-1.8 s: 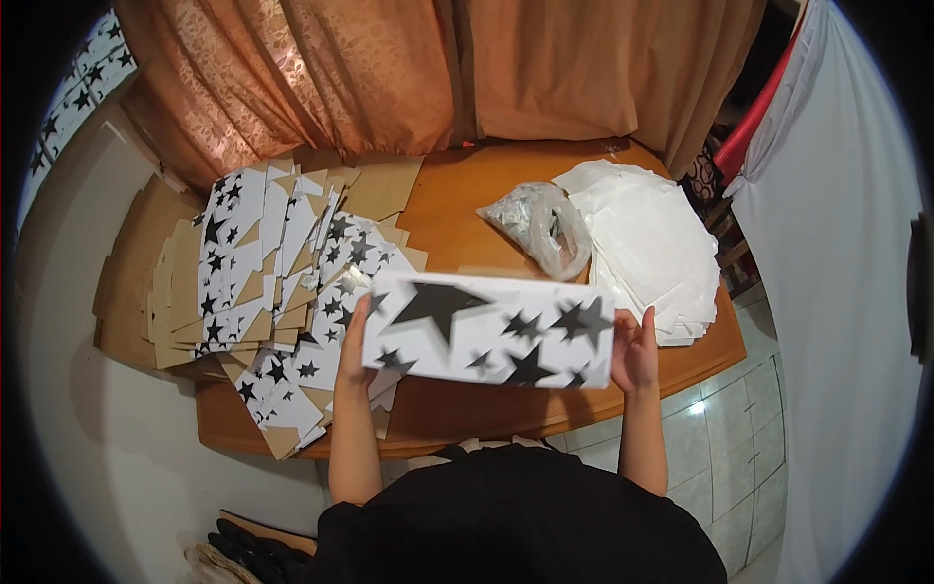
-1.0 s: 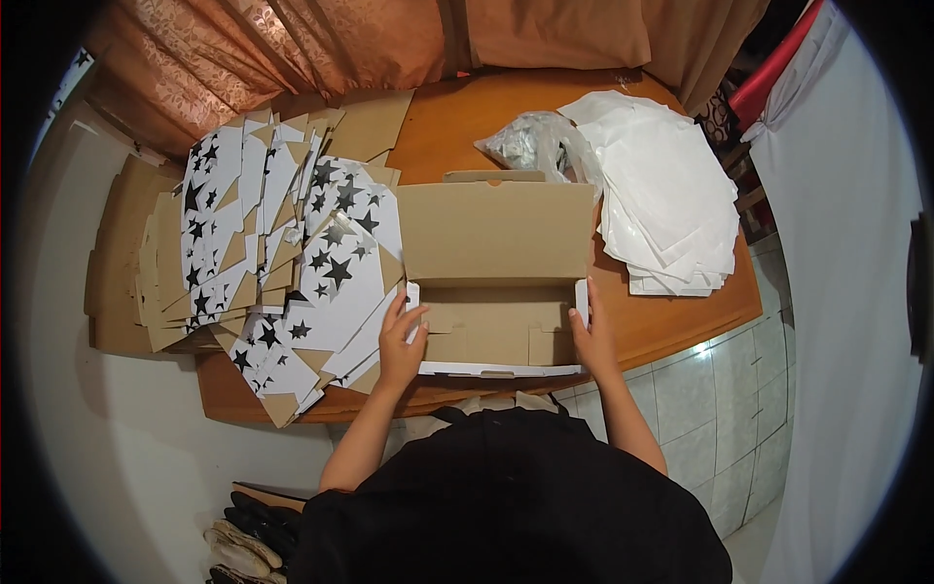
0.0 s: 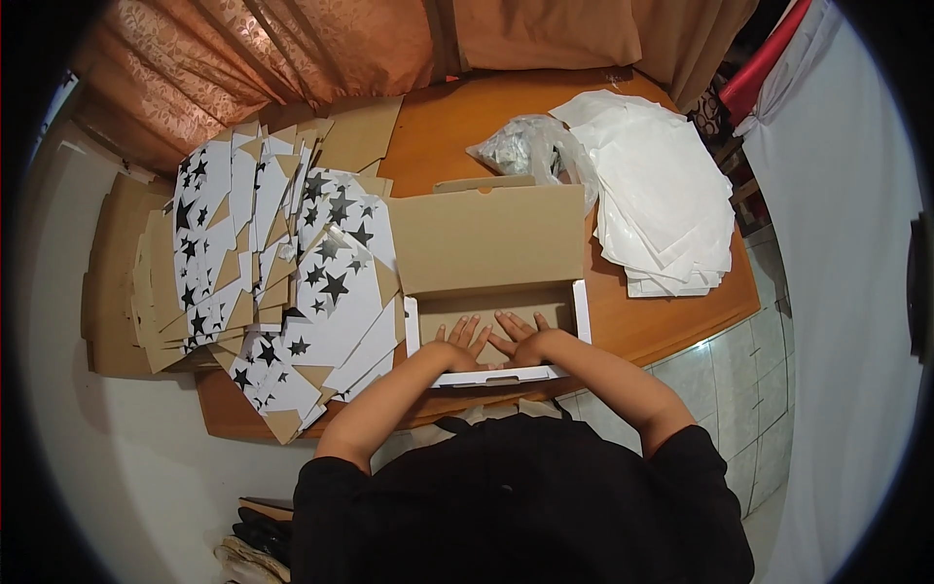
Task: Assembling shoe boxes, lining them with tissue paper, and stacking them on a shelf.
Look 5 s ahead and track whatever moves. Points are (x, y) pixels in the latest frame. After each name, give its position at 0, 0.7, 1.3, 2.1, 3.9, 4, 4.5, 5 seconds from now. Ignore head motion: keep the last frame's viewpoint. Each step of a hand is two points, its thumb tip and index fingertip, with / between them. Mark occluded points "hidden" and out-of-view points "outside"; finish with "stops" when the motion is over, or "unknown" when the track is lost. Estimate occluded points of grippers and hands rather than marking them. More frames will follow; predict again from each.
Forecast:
white tissue paper sheet: (652, 184) (652, 184) (652, 184) (664, 184) (538, 224) (529, 233) (507, 266) (517, 274)
left hand: (494, 371)/(488, 330) (498, 362)/(490, 319) (507, 340)/(493, 300) (642, 287)/(643, 250) (384, 334)/(393, 303) (353, 313)/(360, 272) (463, 282)/(449, 288) (498, 283)/(495, 248)
right hand: (498, 372)/(489, 337) (500, 365)/(499, 312) (643, 256)/(643, 243) (664, 259)/(665, 255) (665, 172)/(653, 167) (633, 158)/(619, 149) (549, 229)/(546, 191) (541, 327)/(548, 288)

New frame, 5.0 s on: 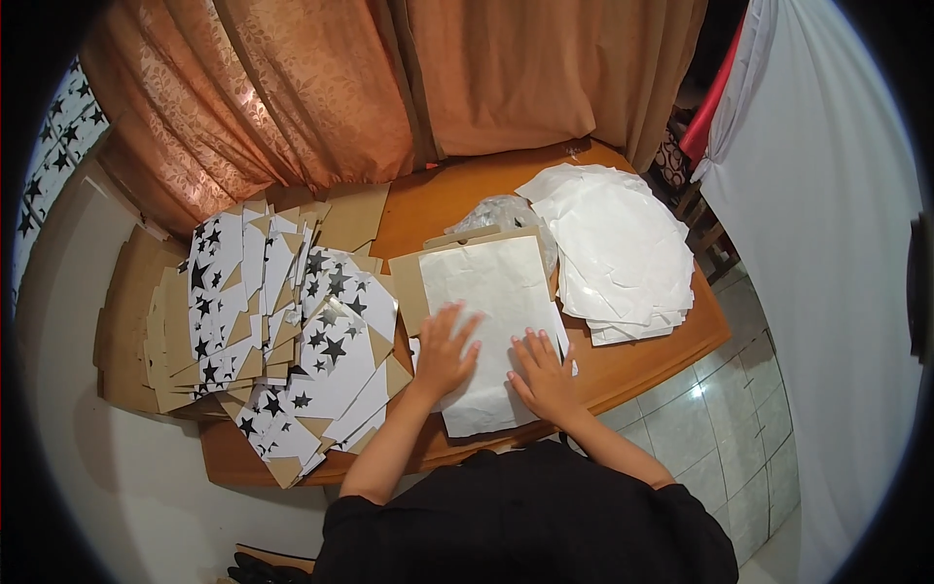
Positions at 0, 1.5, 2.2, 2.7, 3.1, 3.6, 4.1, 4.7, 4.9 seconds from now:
white tissue paper sheet: (489, 333) (492, 369) (487, 357) (490, 358) (490, 358) (483, 363) (482, 365) (486, 360) (479, 360)
small silica gel packet: hidden hidden hidden hidden hidden hidden (556, 293) (571, 322) (556, 327)
left hand: (472, 341)/(467, 311) (495, 380)/(506, 363) (496, 366)/(494, 376) (451, 336)/(442, 309) (444, 365)/(433, 344) (491, 436)/(479, 395) (507, 344)/(509, 377) (486, 359)/(472, 400) (482, 374)/(462, 403)
right hand: (513, 377)/(517, 342) (547, 391)/(540, 384) (550, 364)/(547, 348) (526, 300)/(530, 286) (534, 274)/(534, 261) (533, 274)/(533, 271) (566, 294)/(563, 289) (580, 323)/(577, 318) (569, 327)/(565, 321)

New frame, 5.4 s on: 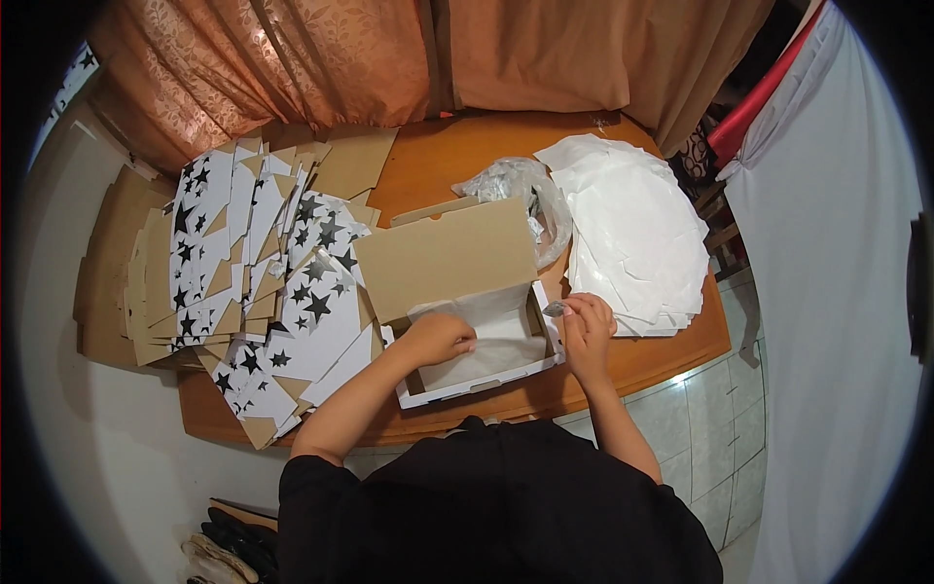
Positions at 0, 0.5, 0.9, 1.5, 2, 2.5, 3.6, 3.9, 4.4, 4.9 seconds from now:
star-patterned shoe box: (460, 310) (460, 310) (460, 310) (460, 310) (460, 310) (460, 310) (466, 309) (463, 312) (464, 334) (462, 334)
white tissue paper sheet: (482, 339) (482, 340) (483, 353) (461, 356) (458, 348) (473, 336) (474, 347) (474, 347) (474, 347) hidden
small silica gel packet: (555, 308) (535, 326) (528, 323) (473, 313) (470, 314) (511, 324) (481, 348) (481, 348) hidden hidden
left hand: (472, 352)/(467, 344) (461, 317)/(470, 291) (458, 349)/(461, 339) (461, 317)/(463, 304) (455, 311)/(458, 307) (463, 352)/(491, 336) (410, 390)/(400, 378) (434, 400)/(426, 393) (426, 392)/(420, 382) (467, 393)/(459, 385)
right hand: (567, 312)/(564, 305) (545, 330)/(542, 323) (539, 328)/(535, 322) (479, 346)/(476, 338) (476, 343)/(476, 338) (519, 321)/(520, 318) (518, 235)/(538, 212) (525, 246)/(540, 218) (526, 317)/(554, 273) (519, 365)/(538, 318)

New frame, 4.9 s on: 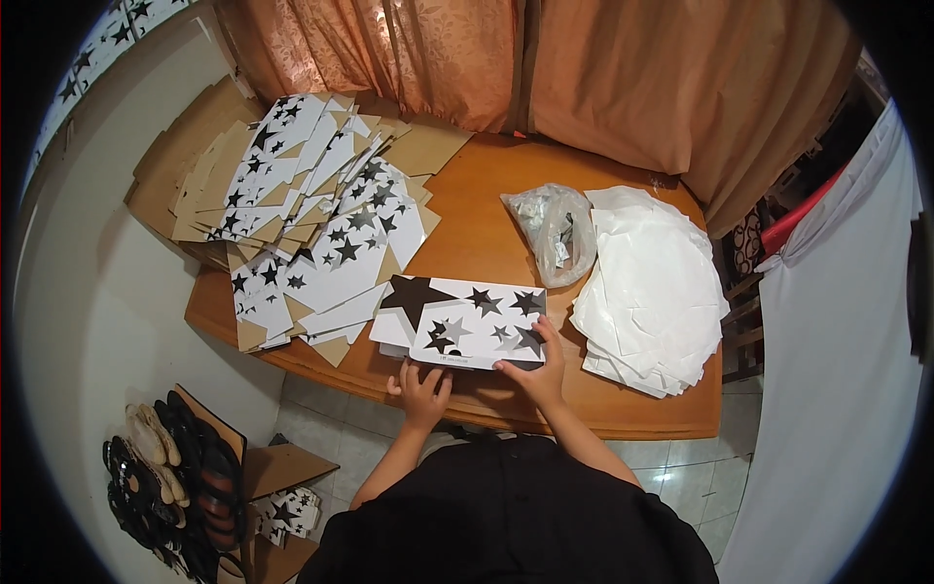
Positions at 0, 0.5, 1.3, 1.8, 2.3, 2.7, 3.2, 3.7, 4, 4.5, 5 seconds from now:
star-patterned shoe box: (461, 321) (461, 322) (470, 316) (475, 311) (478, 305) stops
left hand: (446, 377)/(441, 366) (438, 384)/(445, 376) (438, 356)/(439, 346) (446, 354)/(448, 336) (452, 344)/(443, 308) (454, 340)/(457, 297) (454, 338)/(462, 306) (454, 330)/(463, 300) (454, 333)/(462, 304) (454, 342)/(464, 311) (452, 343)/(464, 316)
right hand: (499, 364)/(533, 327) (496, 369)/(521, 336) (506, 364)/(517, 344) (512, 361)/(520, 347) (508, 354)/(518, 333) (515, 346)/(524, 330) (519, 348)/(524, 332) (522, 344)/(524, 328) (522, 348)/(524, 331) (521, 353)/(525, 338) (518, 353)/(520, 341)

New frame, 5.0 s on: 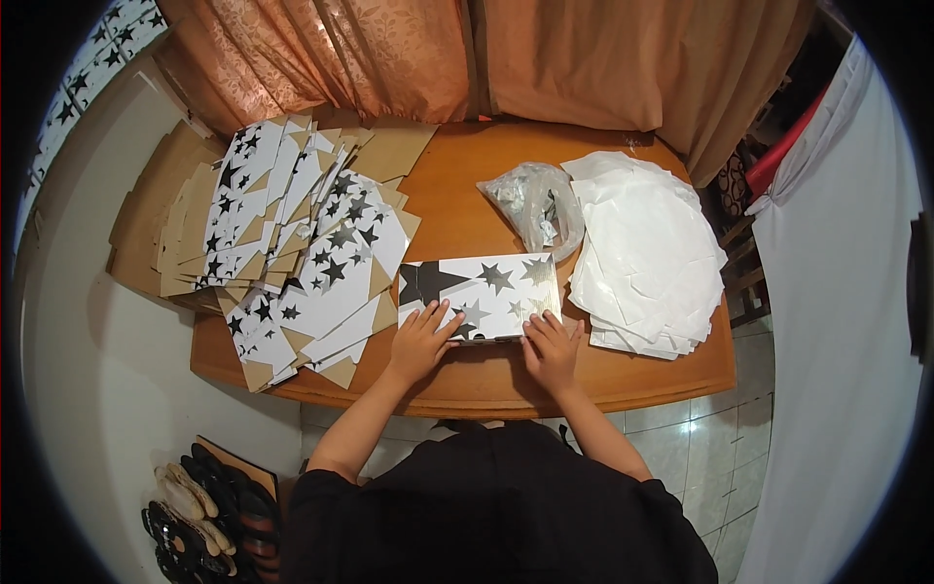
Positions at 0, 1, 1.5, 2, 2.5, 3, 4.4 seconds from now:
right hand: (523, 341)/(522, 329) (494, 355)/(487, 339) (499, 348)/(493, 332) (498, 356)/(496, 344) (504, 338)/(507, 319) (539, 343)/(584, 303) unknown

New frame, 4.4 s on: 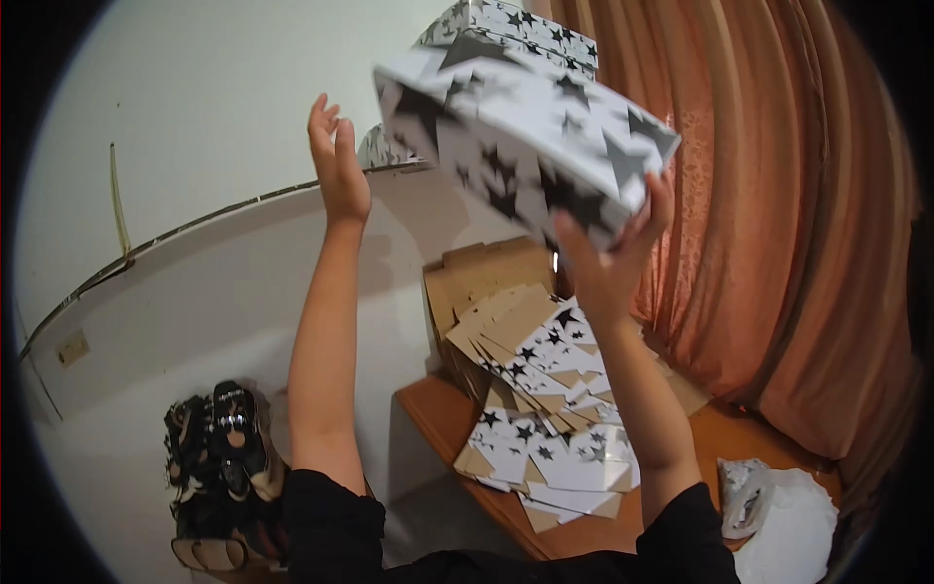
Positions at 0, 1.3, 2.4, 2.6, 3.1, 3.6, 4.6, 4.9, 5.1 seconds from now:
star-patterned shoe box: (525, 143) (421, 97) hidden hidden hidden hidden hidden hidden hidden
star-patterned shoe box blank: (540, 343) (540, 343) (540, 343) (555, 350) (553, 348) (572, 302) (673, 516) (682, 537) (675, 542)
right hand: (557, 230)/(649, 176) (397, 106)/(409, 78) (609, 438)/(609, 434) (620, 444)/(620, 440) (641, 457)/(639, 454) (659, 471)/(663, 466) (752, 534)/(740, 523) (753, 539)/(754, 530) (729, 551)/(737, 540)

